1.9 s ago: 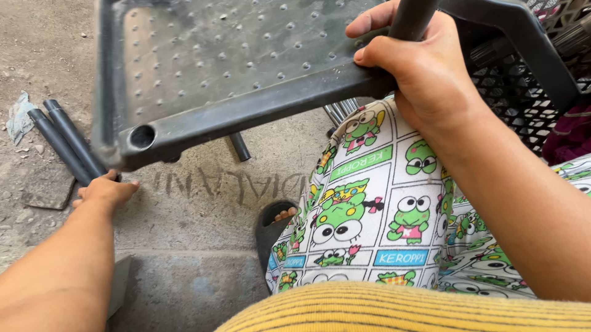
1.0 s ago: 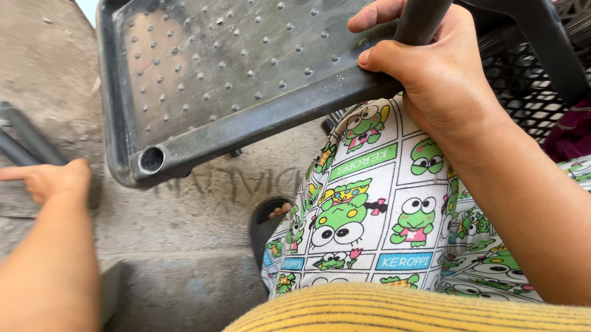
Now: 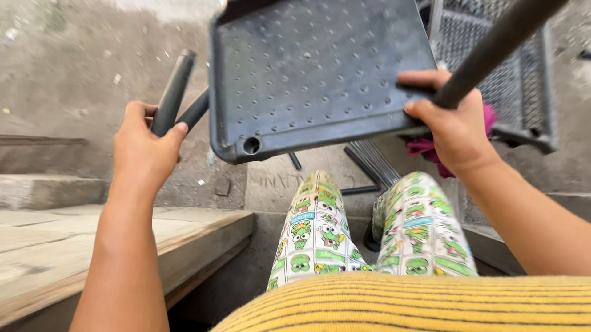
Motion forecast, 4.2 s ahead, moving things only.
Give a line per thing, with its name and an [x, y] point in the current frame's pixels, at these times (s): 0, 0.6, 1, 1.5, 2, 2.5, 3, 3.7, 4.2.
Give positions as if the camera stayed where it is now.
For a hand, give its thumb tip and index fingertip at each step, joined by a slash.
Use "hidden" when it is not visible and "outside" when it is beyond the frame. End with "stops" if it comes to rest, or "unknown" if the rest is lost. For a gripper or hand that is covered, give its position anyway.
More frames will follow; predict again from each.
black dimpled plastic shelf tray with legs: [319, 78] [473, 102] [537, 89] outside [578, 134] [536, 139] outside outside [556, 143]
black plastic tube: [174, 92] outside hidden hidden hidden [278, 202] [357, 48] hidden [355, 136]
black plastic tube: [194, 111] outside hidden hidden hidden outside hidden hidden [83, 314]
right hand: [411, 109]/[404, 82] outside outside outside outside outside outside outside outside

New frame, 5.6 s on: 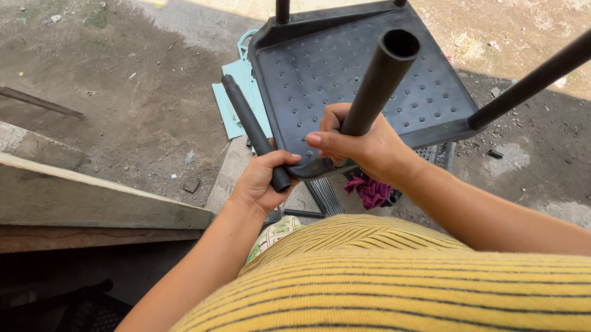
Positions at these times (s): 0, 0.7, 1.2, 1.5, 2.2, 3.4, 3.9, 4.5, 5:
black dimpled plastic shelf tray with legs: [356, 83] [329, 73] [297, 70] [314, 65] [284, 63] [283, 72] [277, 71] [248, 76] [240, 63]
black plastic tube: [374, 92] [392, 63] [387, 63] [393, 59] [417, 55] [307, 6] [302, 12] [311, 27] [328, 36]
black plastic tube: [254, 131] [254, 133] [253, 130] [267, 122] [313, 168] [376, 119] [377, 105] [388, 114] [397, 88]
left hand: [295, 155]/[295, 141] [300, 151]/[297, 140] [304, 138]/[290, 123] [318, 134]/[305, 120] [307, 138]/[313, 144] [248, 85]/[258, 86] [243, 88]/[252, 91] [242, 103]/[240, 106] [246, 103]/[242, 106]
right hand: [311, 142]/[330, 147] [319, 125]/[333, 126] [333, 119]/[346, 117] [326, 127]/[336, 119] [342, 128]/[344, 122] [362, 116]/[370, 77] [367, 114]/[375, 99] [426, 99]/[398, 104] [384, 121]/[386, 80]

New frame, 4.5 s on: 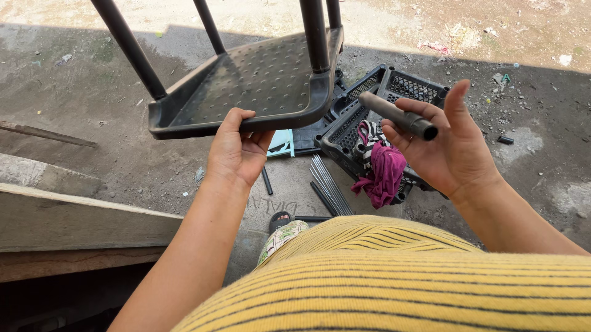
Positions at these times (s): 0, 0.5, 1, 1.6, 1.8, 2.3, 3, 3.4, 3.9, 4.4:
black dimpled plastic shelf tray with legs: [254, 85] [245, 72] [269, 82] [279, 127] [279, 129] [319, 137] [285, 110] [287, 108] [272, 94] [273, 107]
black plastic tube: [314, 32] [332, 40] [365, 50] [372, 64] [376, 69] [414, 91] [397, 74] [393, 95] [364, 50] [379, 57]
black plastic tube: [397, 115] [405, 89] [426, 50] [398, 63] [402, 69] [455, 58] [434, 60] [438, 57] [442, 69] [391, 117]
left hand: [249, 111]/[247, 114] [252, 111]/[249, 115] [272, 121]/[269, 125] [283, 158]/[286, 153] [286, 161]/[290, 156] [302, 163]/[305, 161] [290, 139]/[289, 139] [281, 139]/[286, 134] [279, 131]/[286, 128] [281, 133]/[287, 131]
right hand: [437, 98]/[407, 105] [393, 123]/[394, 81] [397, 40]/[389, 15] [353, 85]/[352, 78] [349, 92]/[353, 83] [433, 45]/[423, 58] [405, 24]/[408, 35] [425, 3]/[426, 33] [408, 53]/[399, 54] [350, 135]/[351, 135]

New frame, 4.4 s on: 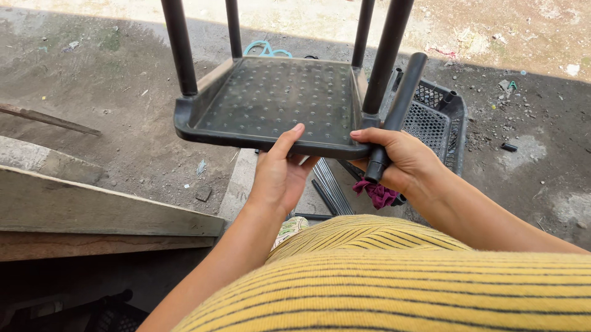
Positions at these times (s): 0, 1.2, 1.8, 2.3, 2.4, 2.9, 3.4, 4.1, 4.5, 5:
black dimpled plastic shelf tray with legs: [282, 101] [293, 126] [318, 141] [323, 134] [322, 137] [327, 119] [314, 115] [321, 125] [332, 111] [314, 95]
black plastic tube: [388, 55] hidden [451, 65] [440, 68] [436, 61] [443, 40] [396, 25] [391, 39] [342, 31] [276, 19]
black plastic tube: [397, 115] [389, 84] [370, 75] [389, 64] [377, 59] [376, 62] [439, 64] [344, 67] [386, 52] [469, 39]
left hand: [290, 127]/[295, 126] [278, 136]/[285, 138] [323, 149]/[325, 152] [327, 157]/[316, 145] [327, 156]/[317, 144] [319, 141]/[314, 130] [270, 131]/[285, 129] [330, 150]/[328, 143] [336, 173]/[330, 139] [306, 116]/[308, 119]
right hand: [356, 131]/[358, 132] [345, 106]/[342, 80] [331, 80]/[327, 88] [331, 85]/[331, 90] [322, 89]/[324, 91] [308, 107]/[315, 109] [384, 96]/[374, 64] [304, 85]/[315, 53] [339, 73]/[331, 31] [415, 88]/[385, 55]

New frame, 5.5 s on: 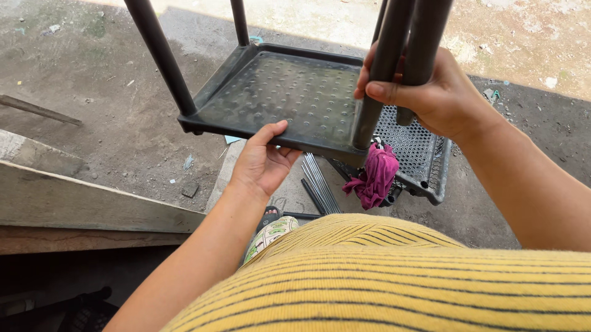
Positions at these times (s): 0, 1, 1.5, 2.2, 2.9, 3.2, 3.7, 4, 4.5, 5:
black dimpled plastic shelf tray with legs: [282, 100] [286, 137] [280, 127] [299, 145] [280, 138] [252, 114] [247, 112] [246, 128] [244, 140] [241, 143]
black plastic tube: [238, 20] [306, 41] [345, 67] [347, 70] [362, 90] [322, 81] [306, 94] [291, 111] [297, 128] [294, 125]
black plastic tube: [423, 51] [412, 123] [371, 146] [368, 136] [391, 67] [342, 67] [315, 103] [320, 113] hidden hidden
left hand: [281, 123]/[282, 124] [208, 128]/[211, 129] [222, 172]/[230, 171] [276, 156]/[280, 158] [230, 170]/[239, 161] [218, 147]/[213, 143] [222, 147]/[215, 139] [219, 145]/[212, 140] [218, 162]/[214, 159] [214, 162]/[209, 160]
right hand: [367, 94]/[362, 68] [390, 136]/[391, 141] [345, 149]/[347, 154] [348, 145]/[347, 151] [368, 68]/[369, 62] [322, 75]/[322, 63] [306, 97]/[309, 97] [310, 108]/[313, 114] [309, 149]/[315, 152] [314, 149]/[315, 159]

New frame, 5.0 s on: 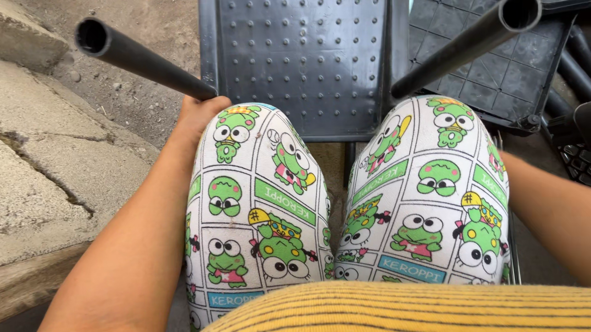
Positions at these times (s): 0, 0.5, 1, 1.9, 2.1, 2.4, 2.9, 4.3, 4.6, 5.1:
black dimpled plastic shelf tray with legs: [300, 65] [296, 69] [264, 59] [319, 63] [322, 74] [337, 54] [348, 77] hidden hidden hidden
black plastic tube: [462, 51] [445, 50] [401, 49] [441, 118] [441, 107] [465, 76] hidden hidden hidden hidden
black plastic shelf tray without legs: [485, 69] [475, 43] [461, 30] outside outside outside hidden hidden hidden hidden
left hand: [227, 101]/[220, 91] [226, 108]/[219, 104] [216, 128]/[208, 114] [290, 66]/[281, 71] [288, 20]/[287, 11] outside unknown
right hand: [470, 124]/[454, 141] [492, 69]/[479, 74] unknown

